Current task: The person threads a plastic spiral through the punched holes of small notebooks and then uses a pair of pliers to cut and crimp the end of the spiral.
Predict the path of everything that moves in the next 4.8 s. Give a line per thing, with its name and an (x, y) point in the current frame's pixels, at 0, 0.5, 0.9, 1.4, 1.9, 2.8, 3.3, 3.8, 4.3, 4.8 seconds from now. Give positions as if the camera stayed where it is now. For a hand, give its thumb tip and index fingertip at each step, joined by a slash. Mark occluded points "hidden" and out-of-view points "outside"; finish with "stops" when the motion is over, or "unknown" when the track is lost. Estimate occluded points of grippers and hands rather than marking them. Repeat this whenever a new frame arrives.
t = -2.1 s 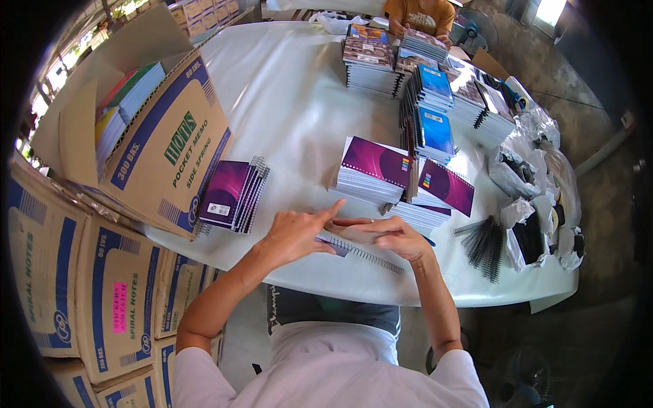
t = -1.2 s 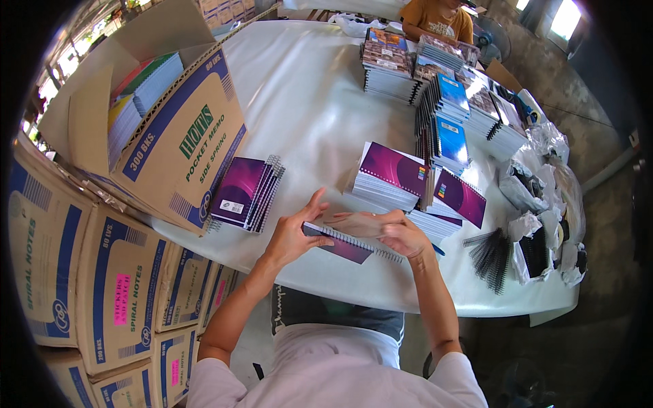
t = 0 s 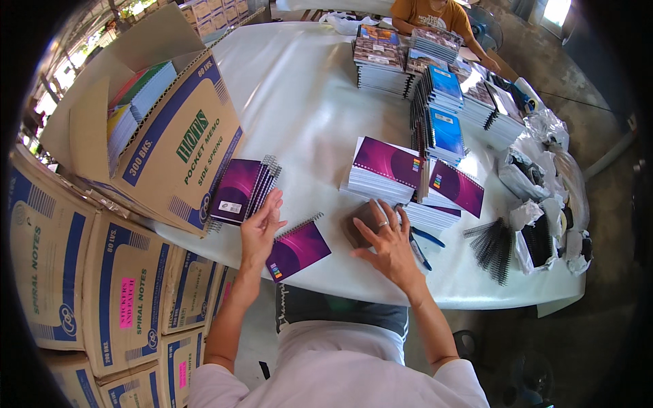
purple pocket notebook: (297, 251) (291, 241) (345, 209) (343, 220) (346, 214) (256, 182) (242, 189) stops
black plastic spiral: (296, 228) (295, 245) (356, 218) (347, 226) (351, 216) (269, 179) (258, 191) stops
blue-handled pliers: (419, 240) (419, 240) (420, 239) (358, 265) (344, 260) (421, 244) stops
left hand: (276, 207)/(271, 187) (291, 252)/(268, 204) (338, 241)/(342, 208) (336, 240)/(334, 208) (342, 237)/(337, 204) (237, 201)/(239, 171) (243, 202)/(248, 185) (288, 194)/(304, 179) (300, 206)/(316, 193) (308, 211)/(325, 198)
right hand: (352, 250)/(353, 221) (316, 245)/(310, 235) (417, 249)/(425, 230) (352, 280)/(359, 253) (349, 275)/(351, 255) (312, 212)/(313, 175) (302, 201)/(282, 192) (375, 175)/(360, 162) (369, 178)/(362, 163) (373, 173)/(358, 160)

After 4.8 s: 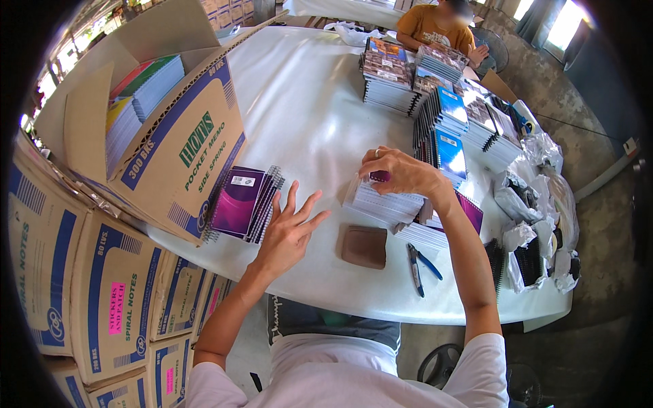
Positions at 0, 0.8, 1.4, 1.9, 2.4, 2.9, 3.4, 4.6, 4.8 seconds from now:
purple pocket notebook: (386, 177) (388, 179) (385, 181) (385, 181) (444, 156) (361, 280) (358, 282) stops
black plastic spiral: hidden hidden hidden hidden hidden hidden hidden (464, 254) (411, 286)
left hand: (309, 227)/(328, 215) (340, 211)/(356, 193) (348, 202)/(358, 182) (355, 200)/(355, 173) (398, 214)/(394, 162) (351, 289)/(358, 259) (373, 291)/(386, 254) stops
right hand: (376, 192)/(361, 177) (375, 191)/(364, 179) (373, 195)/(361, 183) (375, 186)/(361, 179) (457, 138)/(455, 118) (375, 288)/(382, 275) (388, 291)/(386, 277) (465, 262)/(468, 248) (399, 287)/(399, 275)

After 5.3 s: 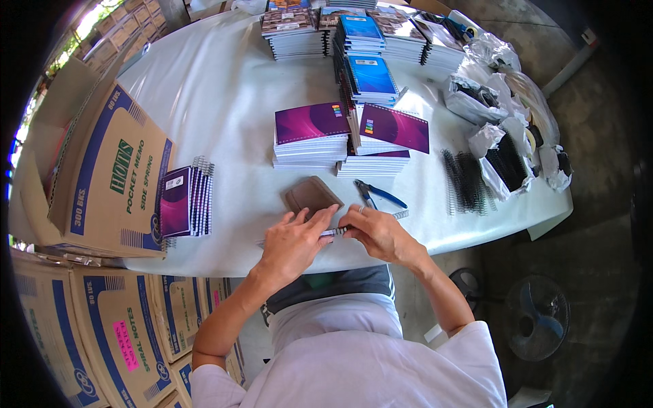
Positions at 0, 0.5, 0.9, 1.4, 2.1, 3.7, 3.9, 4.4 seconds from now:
brown pad: (313, 197) (313, 197) (313, 197) (313, 197) (313, 197) (324, 211) (329, 214) (327, 201)
black plastic spiral: (365, 223) (365, 223) (367, 234) (361, 240) (364, 245) (341, 225) (363, 237) (361, 223)
left hand: (329, 240)/(335, 206) (329, 245)/(336, 215) (329, 247)/(335, 207) (326, 248)/(331, 205) (324, 241)/(331, 205) (310, 240)/(299, 186) (310, 246)/(302, 193) (314, 238)/(313, 212)
right hand: (347, 238)/(342, 224) (342, 240)/(339, 229) (341, 246)/(336, 232) (334, 248)/(331, 235) (337, 247)/(333, 235) (338, 226)/(320, 211) (334, 228)/(328, 213) (326, 236)/(327, 227)

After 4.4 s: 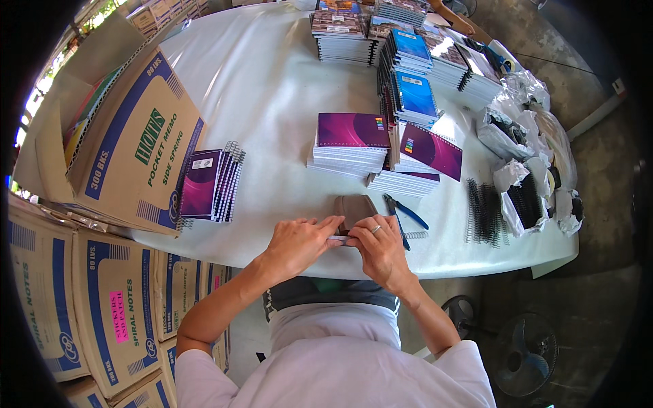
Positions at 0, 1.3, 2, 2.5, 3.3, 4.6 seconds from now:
brown pad: (356, 210) (358, 212) (341, 222) (334, 224) (316, 213) (302, 184)
purple pocket notebook: (322, 240) (318, 243) (317, 238) (316, 237) (314, 228) (320, 206)
black plastic spiral: (385, 237) (376, 243) (373, 246) (359, 237) (342, 235) (328, 213)
left hand: (335, 244)/(338, 218) (328, 249)/(338, 204) (328, 244)/(327, 191) (324, 246)/(322, 186) (318, 236)/(292, 174) (317, 242)/(314, 202)
right hand: (348, 244)/(352, 235) (370, 233)/(356, 210) (367, 232)/(350, 226) (354, 233)/(341, 225) (340, 224)/(327, 218) (391, 231)/(404, 209)

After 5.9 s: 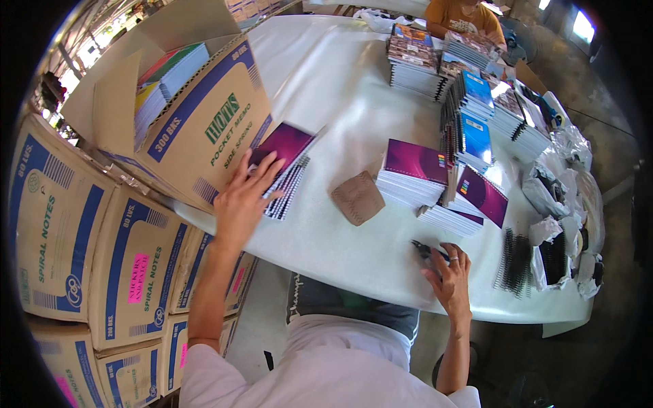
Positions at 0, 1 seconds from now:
purple pocket notebook: (281, 153) (271, 169)
black plastic spiral: (294, 162) (286, 178)
left hand: (282, 199)/(281, 161) (329, 223)/(350, 207)
right hand: (430, 265)/(437, 247) (395, 175)/(384, 160)

